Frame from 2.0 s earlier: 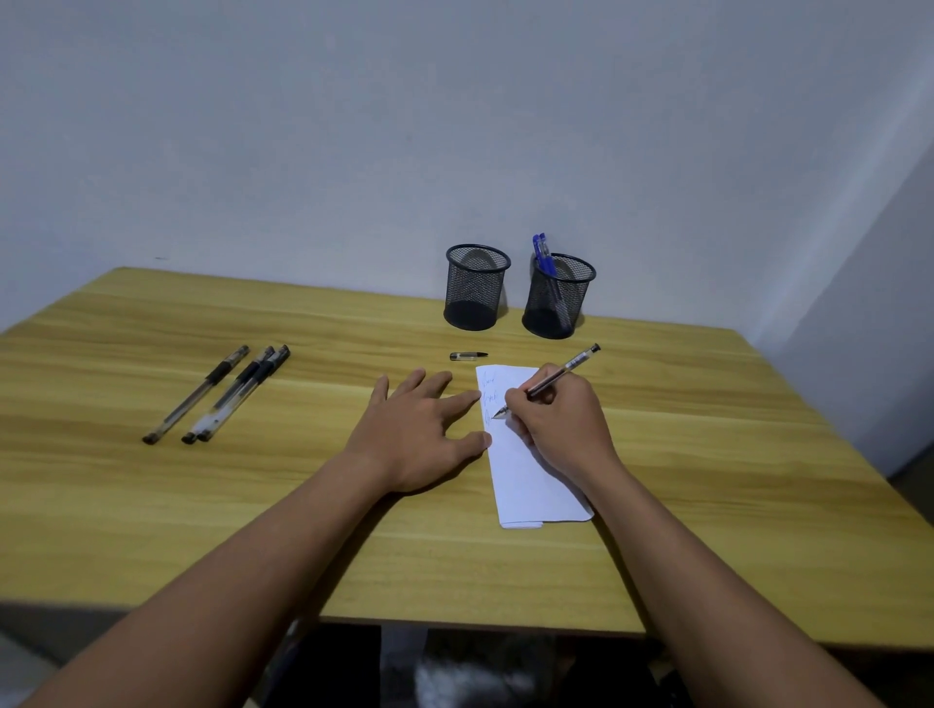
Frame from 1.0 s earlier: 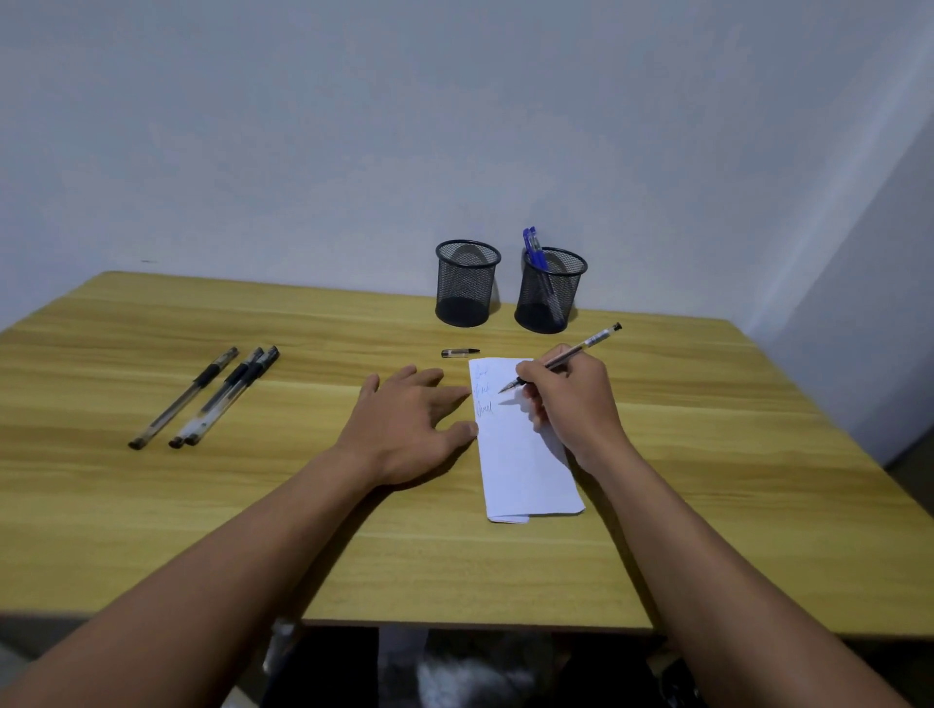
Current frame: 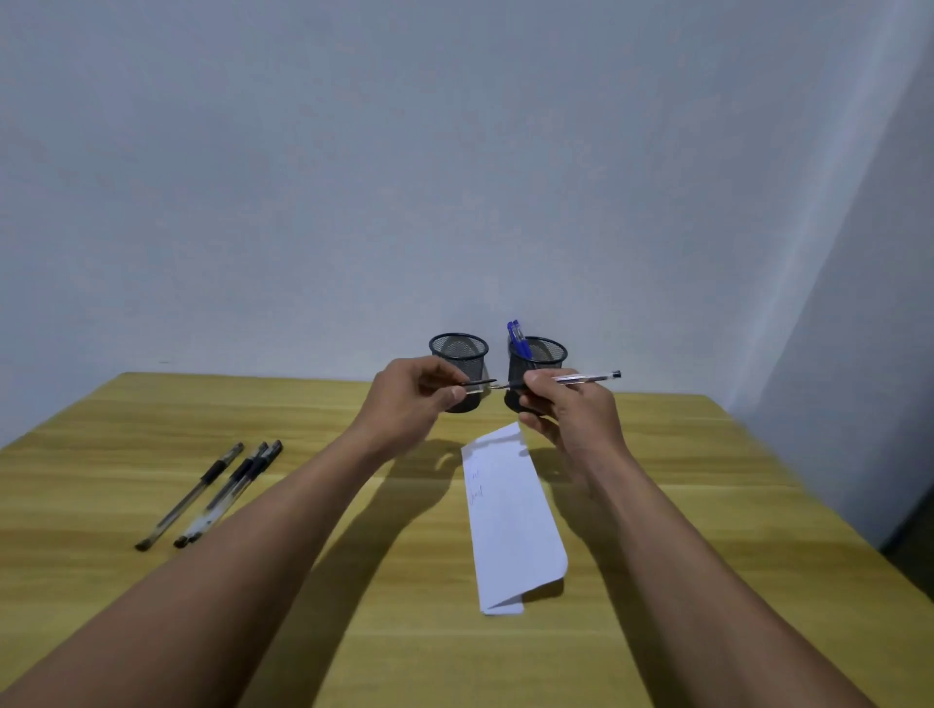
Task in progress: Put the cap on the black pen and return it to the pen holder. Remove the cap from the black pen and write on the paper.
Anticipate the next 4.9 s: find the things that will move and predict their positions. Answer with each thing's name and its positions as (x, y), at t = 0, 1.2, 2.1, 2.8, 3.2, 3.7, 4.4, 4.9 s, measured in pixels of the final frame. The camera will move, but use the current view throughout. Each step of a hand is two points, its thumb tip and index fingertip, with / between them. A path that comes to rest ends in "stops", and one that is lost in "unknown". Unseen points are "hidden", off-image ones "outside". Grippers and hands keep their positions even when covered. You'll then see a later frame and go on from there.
black gel pen: (558, 381) (560, 371) (520, 292) (454, 355) stops
black gel pen: (236, 491) (236, 491) (236, 491) (236, 491) (236, 491) (236, 491) (244, 506) (368, 380)
pen cap with black clip: (476, 385) (498, 370) (533, 247) (448, 325) stops
pen cap with black clip: (271, 451) (271, 451) (271, 451) (271, 451) (271, 451) (271, 451) (338, 437) (392, 426)
left hand: (462, 392)/(466, 386) (479, 371)/(488, 370) (457, 373)/(417, 338) (467, 384)/(444, 354) (418, 386)/(395, 354) (239, 486)/(217, 457) (225, 508)/(219, 514) (334, 402)/(311, 376)
right hand: (525, 377)/(526, 379) (533, 365)/(531, 367) (517, 286)/(518, 281) (476, 311)/(482, 302) (443, 341)/(442, 322) (284, 457)/(269, 441) (270, 475)/(260, 489) (369, 392)/(370, 397)

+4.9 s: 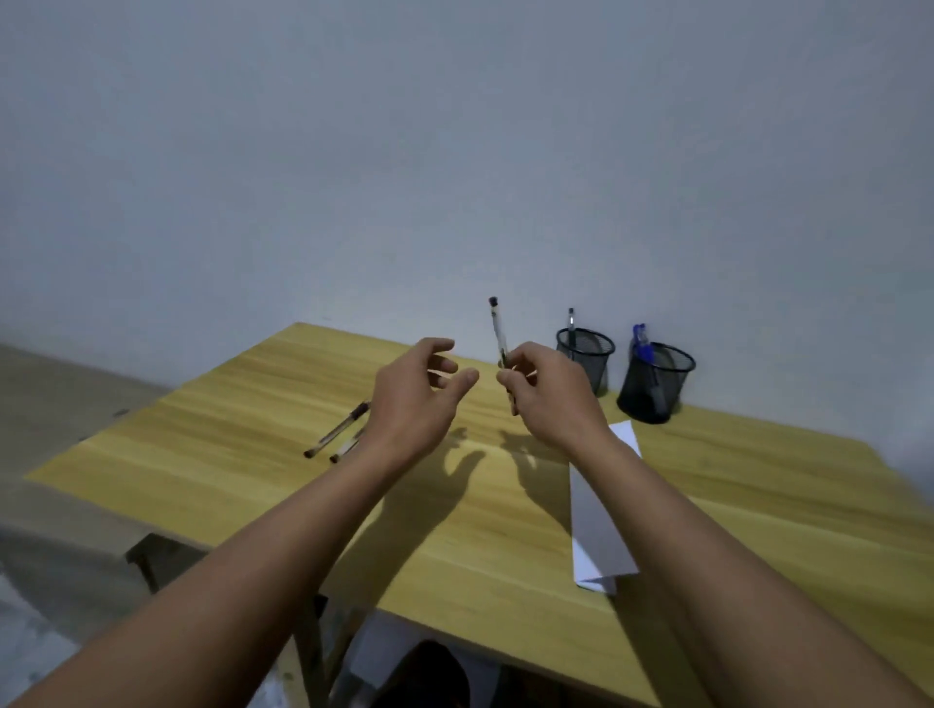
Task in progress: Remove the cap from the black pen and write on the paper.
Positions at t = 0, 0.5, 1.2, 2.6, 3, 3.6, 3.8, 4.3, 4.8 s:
black gel pen: (504, 355) (640, 362) (621, 412) (653, 475) (638, 478) (644, 479) (649, 479) (660, 477) (674, 430)
pen cap with black clip: (514, 401) (577, 370) (547, 416) (572, 423) stops
left hand: (475, 368)/(457, 343) (561, 369)/(571, 381) (542, 414)/(543, 412) (579, 517)/(577, 465) (578, 518)/(577, 466) (579, 518)/(578, 468) (580, 517)/(577, 467) (581, 518)/(578, 468) (570, 414)/(559, 410)
right hand: (502, 366)/(502, 371) (597, 362)/(598, 366) (591, 413)/(585, 422) (613, 470)/(622, 490) (599, 479)/(609, 499) (606, 483)/(618, 499) (610, 484)/(621, 500) (623, 483)/(631, 496) (631, 431)/(628, 439)

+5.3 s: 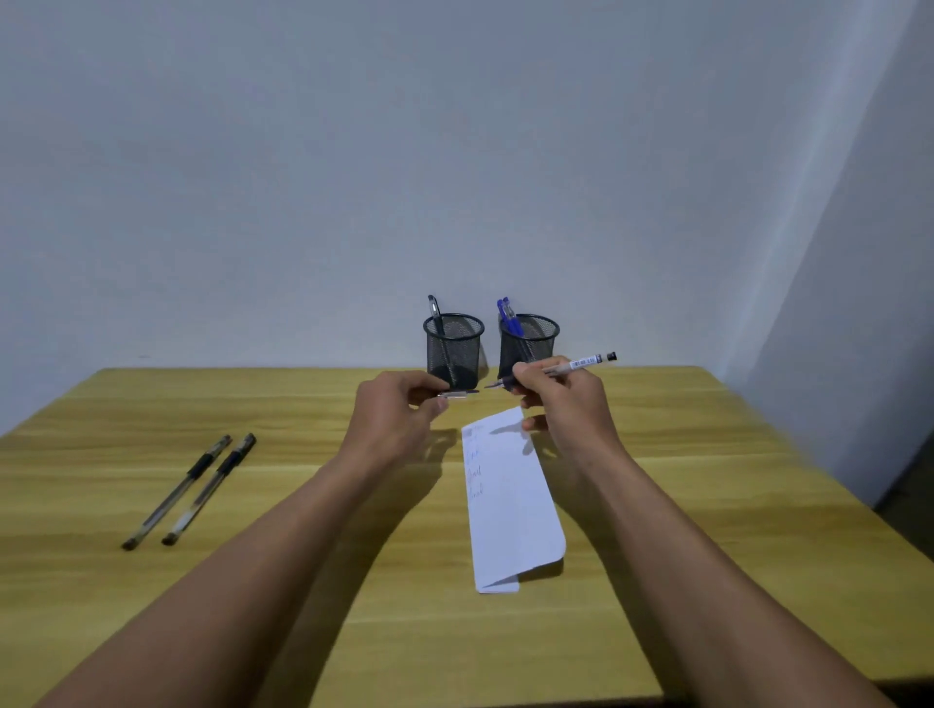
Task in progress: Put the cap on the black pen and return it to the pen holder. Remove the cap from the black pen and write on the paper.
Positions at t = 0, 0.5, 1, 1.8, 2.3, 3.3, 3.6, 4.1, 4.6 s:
black gel pen: (550, 372) (555, 354) (553, 359) (495, 271) (465, 319) hidden hidden hidden (441, 353)
black gel pen: (210, 489) (210, 489) (210, 489) (210, 489) (210, 489) (210, 489) (208, 486) (264, 415) (496, 348)
pen cap with black clip: (457, 394) (491, 360) (488, 355) (505, 226) (469, 287) hidden hidden hidden (428, 325)
pen cap with black clip: (245, 444) (245, 444) (245, 444) (245, 444) (245, 444) (233, 442) (229, 442) (332, 411) (448, 377)
left hand: (442, 398)/(447, 390) (474, 365)/(481, 356) (469, 355)/(482, 352) (461, 355)/(405, 319) (466, 365)/(438, 332) (224, 475)/(210, 445) (202, 497)/(202, 501) (230, 434)/(216, 394) (428, 390)/(439, 389)
right hand: (519, 367)/(515, 376) (518, 351)/(520, 355) (546, 351)/(539, 356) (492, 272)/(495, 266) (463, 297)/(472, 287) (249, 460)/(222, 456) (243, 461)/(222, 469) (287, 421)/(293, 418) (461, 367)/(462, 360)

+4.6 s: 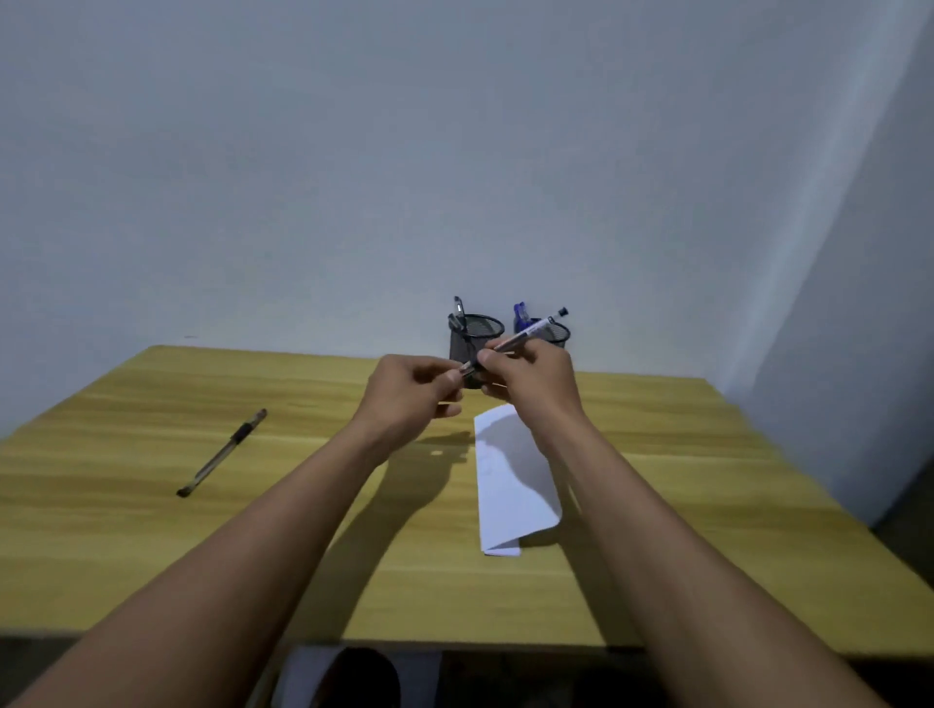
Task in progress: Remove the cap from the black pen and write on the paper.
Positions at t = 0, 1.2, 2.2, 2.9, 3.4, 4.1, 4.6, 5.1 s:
black gel pen: (514, 342) (532, 363) (525, 369) (528, 371) (529, 406) (527, 419) (539, 450) (529, 452)
pen cap with black clip: (468, 368) (483, 377) (478, 379) (481, 381) (455, 406) (469, 408) stops
left hand: (451, 376)/(461, 376) (468, 373)/(473, 376) (460, 376)/(467, 383) (455, 376)/(462, 388) (453, 411)/(451, 402) (473, 510)/(462, 444) (483, 515)/(474, 451) (482, 515)/(474, 453)
right hand: (482, 358)/(483, 352) (499, 366)/(501, 367) (492, 370)/(493, 372) (501, 372)/(501, 374) (502, 410)/(501, 422) (504, 418)/(504, 433) (507, 456)/(509, 469) (499, 459)/(506, 482)

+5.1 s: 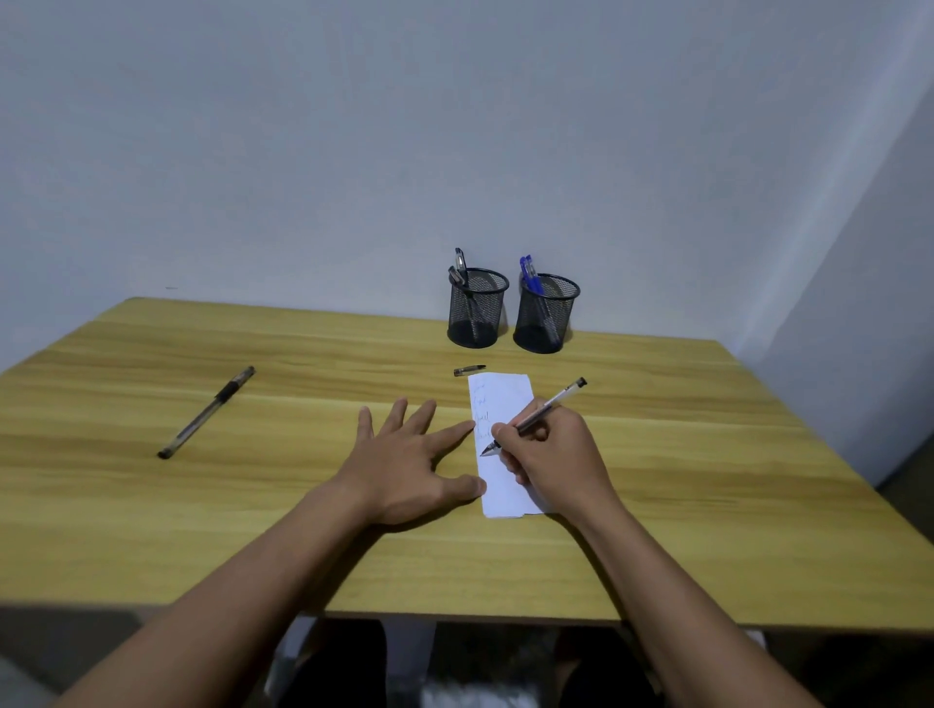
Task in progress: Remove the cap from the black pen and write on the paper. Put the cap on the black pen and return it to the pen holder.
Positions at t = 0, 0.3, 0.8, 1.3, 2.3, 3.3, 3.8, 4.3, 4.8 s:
black gel pen: (534, 418) (535, 423) (544, 420) (555, 415) (562, 351) (569, 322) (568, 329) (554, 329) (538, 275)
pen cap with black clip: (468, 369) (468, 369) (468, 369) (468, 369) (468, 369) (507, 324) (509, 333) (500, 334) (504, 249)
left hand: (482, 482)/(474, 416) (484, 482)/(475, 417) (485, 484)/(476, 417) (485, 484)/(476, 418) (442, 366)/(448, 357) (496, 331)/(496, 323) (494, 335)/(498, 331) (482, 337)/(488, 333) (477, 264)/(474, 224)
right hand: (501, 424)/(509, 448) (502, 430)/(510, 449) (514, 429)/(520, 450) (526, 428)/(530, 440) (535, 345)/(527, 352) (535, 315)/(537, 319) (535, 325)/(537, 327) (535, 324)/(528, 325) (528, 269)/(520, 272)

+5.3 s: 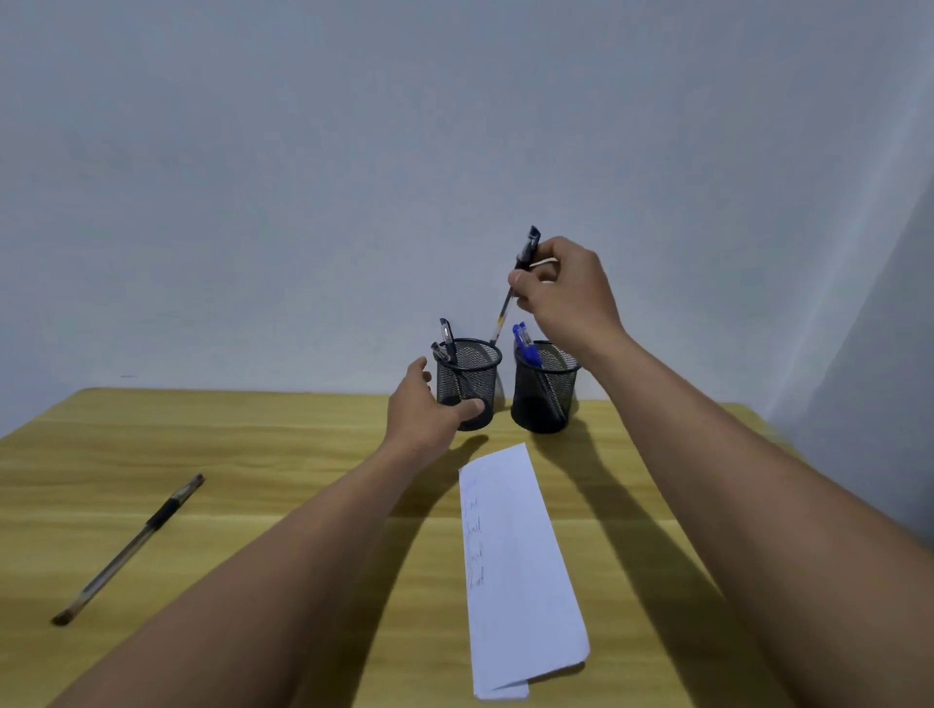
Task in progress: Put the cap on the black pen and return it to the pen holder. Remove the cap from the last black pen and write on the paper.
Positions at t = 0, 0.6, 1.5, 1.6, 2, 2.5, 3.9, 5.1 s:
black gel pen: (514, 286) (475, 364) stops
black gel pen: (130, 549) (130, 549) (130, 549) (130, 549) (123, 541) (355, 395) (585, 411) (537, 491)
pen cap with black clip: (531, 241) (468, 325) stops
pen cap with black clip: (190, 488) (190, 488) (190, 488) (190, 488) (245, 472) (327, 450) (410, 419) (451, 474)
left hand: (483, 400)/(422, 356) (480, 398)/(445, 370) (135, 546)/(105, 501) (127, 565)/(95, 525) (85, 561)/(105, 548) (290, 438)/(285, 410) (400, 428)/(401, 448) (469, 609)/(454, 519)
right hand: (513, 273)/(518, 269) (489, 317)/(493, 301) (190, 518)/(186, 479) (166, 530)/(149, 497) (161, 521)/(160, 518) (336, 408)/(340, 415) (542, 407)/(540, 414) (494, 495)/(494, 512)

